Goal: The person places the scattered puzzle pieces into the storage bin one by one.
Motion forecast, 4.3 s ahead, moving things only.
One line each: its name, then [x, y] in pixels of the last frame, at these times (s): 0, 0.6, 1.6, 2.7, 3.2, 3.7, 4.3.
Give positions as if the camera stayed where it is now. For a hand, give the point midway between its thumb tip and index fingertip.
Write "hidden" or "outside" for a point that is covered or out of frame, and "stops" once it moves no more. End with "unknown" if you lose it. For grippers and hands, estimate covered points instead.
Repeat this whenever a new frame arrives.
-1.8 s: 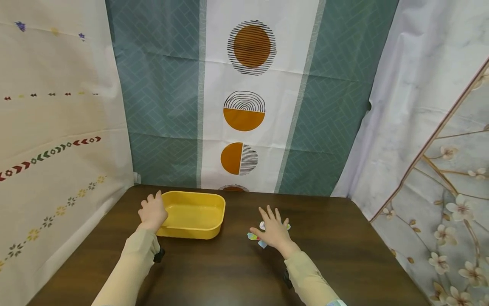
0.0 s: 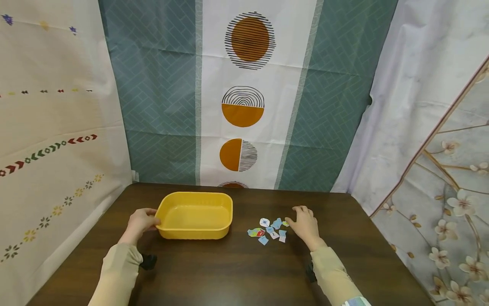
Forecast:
yellow plastic storage bin: [194, 215] [201, 219] [201, 219] [203, 218] [206, 218] stops
blue puzzle piece: [277, 224] [277, 224] [277, 223] [274, 213] [246, 197] [217, 201] [191, 213]
left hand: [155, 219] [162, 222] [164, 223] [164, 220] [166, 220] stops
right hand: [287, 215] [279, 222] [276, 224] [272, 213] [245, 198] [215, 201] [188, 215]

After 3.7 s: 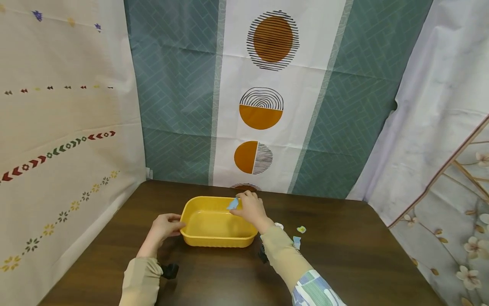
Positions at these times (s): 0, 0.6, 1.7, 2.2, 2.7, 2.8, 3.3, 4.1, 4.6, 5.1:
blue puzzle piece: [233, 204] [206, 216] [195, 226] stops
right hand: [230, 205] [202, 217] [192, 227] [192, 224] [198, 212] [201, 210] [223, 202] [261, 205] [272, 218] [277, 228]

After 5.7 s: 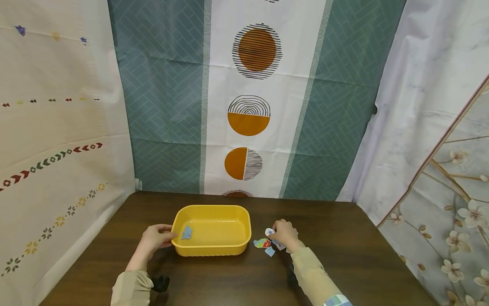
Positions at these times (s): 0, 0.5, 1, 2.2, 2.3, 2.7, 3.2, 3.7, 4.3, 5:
round white puzzle piece: [270, 232] [270, 230] [263, 215] [214, 214] [211, 215] [205, 222] [198, 227] stops
right hand: [269, 235] [269, 233] [262, 218] [213, 216] [210, 218] [203, 225] [197, 230] [197, 232] [197, 228] [207, 219]

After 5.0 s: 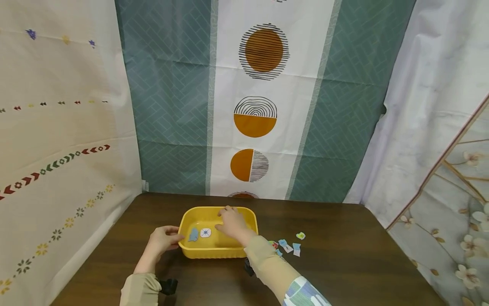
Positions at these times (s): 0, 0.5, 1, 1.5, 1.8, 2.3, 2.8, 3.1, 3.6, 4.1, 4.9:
blue and white patterned puzzle piece: [286, 246] [286, 246] [286, 246] [286, 246] [286, 246] [286, 246] [285, 245] [284, 244] [285, 242] [279, 228] [255, 208]
right hand: [214, 222] [238, 211] [262, 215] [273, 228] [280, 236] [284, 247] [284, 248] [282, 247] [282, 245] [276, 231] [253, 211]

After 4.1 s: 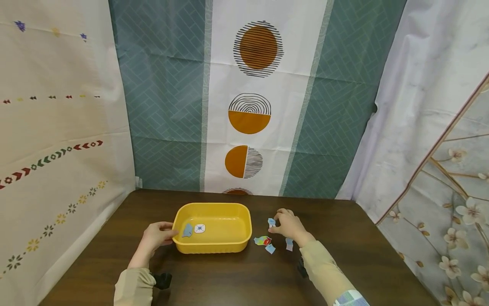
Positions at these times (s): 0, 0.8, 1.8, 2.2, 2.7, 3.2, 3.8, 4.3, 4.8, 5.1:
blue and white patterned puzzle piece: [272, 224] [249, 204] [217, 216] [212, 221] [211, 225] stops
right hand: [270, 227] [247, 207] [214, 219] [210, 224] [208, 229] [208, 229] [209, 223] [219, 218] [242, 216] [255, 216]

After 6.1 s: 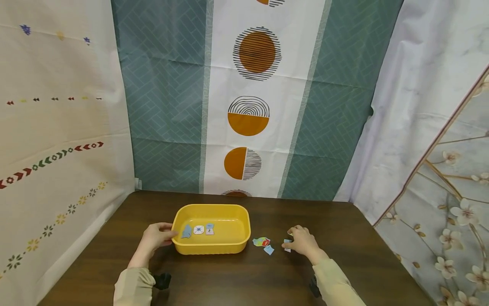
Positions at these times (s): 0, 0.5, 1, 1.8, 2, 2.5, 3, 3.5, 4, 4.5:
blue puzzle piece with pale end: [287, 245] [287, 244] [287, 244] [285, 237] [282, 232] [267, 218] [244, 211] [228, 217] [222, 222] [219, 226]
right hand: [284, 240] [286, 246] [286, 247] [284, 241] [280, 236] [265, 221] [242, 215] [226, 220] [220, 225] [217, 231]

